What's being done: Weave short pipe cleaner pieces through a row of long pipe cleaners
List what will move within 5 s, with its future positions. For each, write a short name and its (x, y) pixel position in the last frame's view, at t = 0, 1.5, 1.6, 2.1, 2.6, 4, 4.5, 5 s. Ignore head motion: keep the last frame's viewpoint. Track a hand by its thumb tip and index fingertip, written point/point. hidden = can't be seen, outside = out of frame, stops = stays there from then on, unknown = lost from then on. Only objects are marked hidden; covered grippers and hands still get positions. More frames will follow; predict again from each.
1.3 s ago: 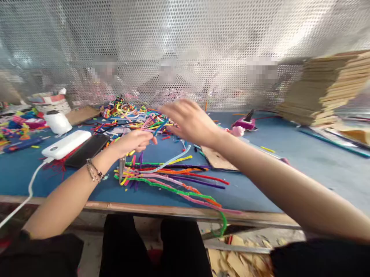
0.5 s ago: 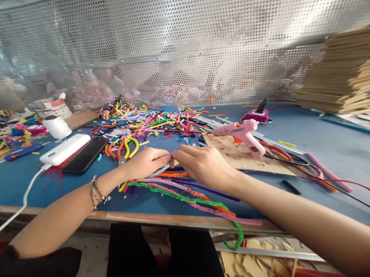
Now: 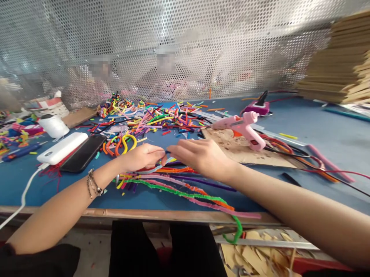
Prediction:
short blue pipe cleaner piece: (166, 152) (171, 152) (169, 150) (171, 153) (169, 150) (173, 158) (172, 152) (171, 152)
left hand: (167, 152)/(161, 165) (166, 157)/(156, 163) (164, 155)/(156, 161) (171, 153)/(161, 164) (167, 152)/(159, 165) (176, 160)/(168, 171) (174, 156)/(162, 165) (171, 154)/(169, 164)
right hand: (175, 151)/(172, 156) (171, 149)/(179, 166) (171, 149)/(178, 163) (178, 153)/(188, 162) (176, 151)/(176, 157) (182, 156)/(184, 165) (174, 153)/(179, 165) (183, 149)/(182, 155)

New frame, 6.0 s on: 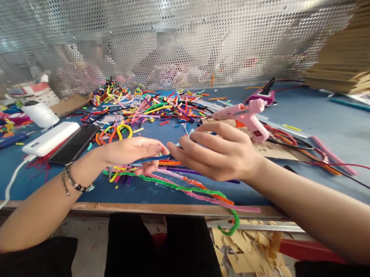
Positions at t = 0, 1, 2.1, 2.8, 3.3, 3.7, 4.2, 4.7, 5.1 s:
short blue pipe cleaner piece: hidden (170, 153) (181, 154) (172, 145) (166, 140) (149, 160) (130, 181) (137, 178) (134, 172)
left hand: (170, 147)/(163, 160) (172, 163)/(158, 161) (183, 169)/(167, 184) (170, 153)/(162, 156) (164, 138)/(161, 146) (146, 150)/(134, 157) (127, 182)/(129, 165) (140, 185)/(136, 162) (137, 182)/(139, 164)
right hand: (172, 153)/(171, 156) (178, 154)/(177, 155) (180, 164)/(176, 165) (173, 158)/(188, 171) (176, 145)/(167, 144) (178, 140)/(163, 140) (134, 167)/(136, 165) (137, 166)/(136, 164) (138, 159)/(142, 164)

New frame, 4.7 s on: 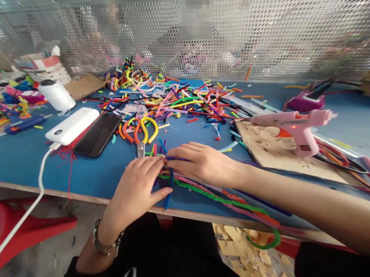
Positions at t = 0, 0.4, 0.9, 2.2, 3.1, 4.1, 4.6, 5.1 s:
short blue pipe cleaner piece: (171, 182) (175, 179) (182, 149) hidden (167, 150) (174, 139) stops
woven row of long multicolored pipe cleaners: (201, 185) (201, 185) (201, 185) (201, 185) (201, 185) (197, 179) (197, 184) (191, 187)
left hand: (170, 187)/(167, 162) (171, 185)/(170, 165) (168, 176)/(169, 158) (166, 178)/(169, 157) (167, 178)/(168, 159) (161, 183)/(170, 162) (168, 159)/(170, 154) (171, 160)/(171, 155)
right hand: (175, 170)/(169, 166) (181, 166)/(177, 167) (189, 145)/(191, 151) unknown

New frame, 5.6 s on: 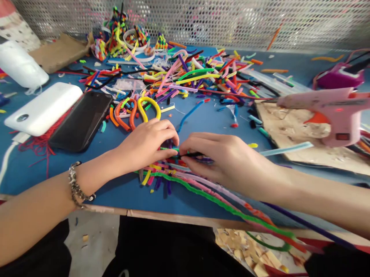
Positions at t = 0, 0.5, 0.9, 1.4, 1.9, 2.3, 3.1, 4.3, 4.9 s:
woven row of long multicolored pipe cleaners: (199, 181) (200, 180) (203, 178) (203, 179) (204, 180) (202, 183) (205, 180) (208, 180) (205, 176)
left hand: (175, 151)/(175, 146) (174, 151)/(173, 146) (170, 153)/(174, 148) (168, 162)/(174, 149) (166, 164)/(173, 149) (167, 162)/(177, 148) (175, 162)/(172, 161) (170, 163)/(171, 162) (171, 162)/(173, 159)
right hand: (184, 155)/(181, 160) (188, 153)/(189, 160) (195, 155)/(184, 151) (196, 156)/(195, 165) (180, 161)/(178, 163) (178, 166)/(172, 165) (198, 164)/(198, 175) (224, 171)/(212, 172) (200, 182)/(195, 185)

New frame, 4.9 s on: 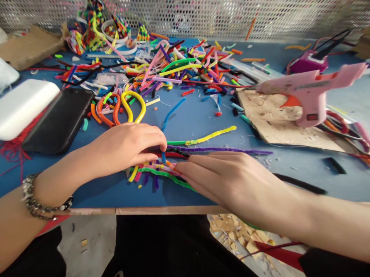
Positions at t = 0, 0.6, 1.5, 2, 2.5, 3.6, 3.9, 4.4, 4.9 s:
woven row of long multicolored pipe cleaners: (191, 167) (193, 172) (195, 170) (192, 175) (190, 176) (194, 173) (195, 174) stops
right hand: (185, 173)/(182, 177) (188, 151)/(181, 158) (183, 151)/(183, 159) (164, 161)/(167, 163) (164, 162)/(162, 168) (180, 159)/(173, 162) (183, 167)/(185, 171) (181, 178)/(182, 189) (190, 161)/(184, 168)

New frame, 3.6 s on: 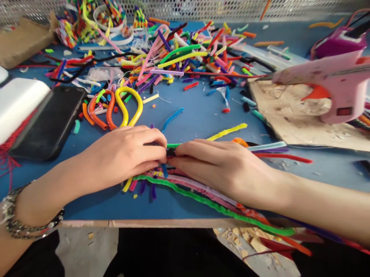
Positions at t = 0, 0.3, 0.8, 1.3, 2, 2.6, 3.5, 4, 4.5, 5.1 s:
woven row of long multicolored pipe cleaners: (195, 182) (197, 183) (197, 185) (198, 186) (197, 185) (198, 181) (199, 188) stops
left hand: (160, 160)/(160, 163) (160, 160)/(160, 162) (160, 161)/(158, 164) (158, 160)/(159, 162) (165, 168)/(159, 164) (161, 163)/(160, 164) (161, 174)/(160, 161) stops
right hand: (179, 167)/(172, 167) (183, 176)/(185, 178) (180, 190)/(181, 201) (191, 169)/(185, 175) (179, 180)/(178, 177) (178, 171)/(177, 175) (170, 175)/(165, 178) (164, 175)/(160, 175) (165, 173)/(163, 178) (179, 176)/(167, 175)

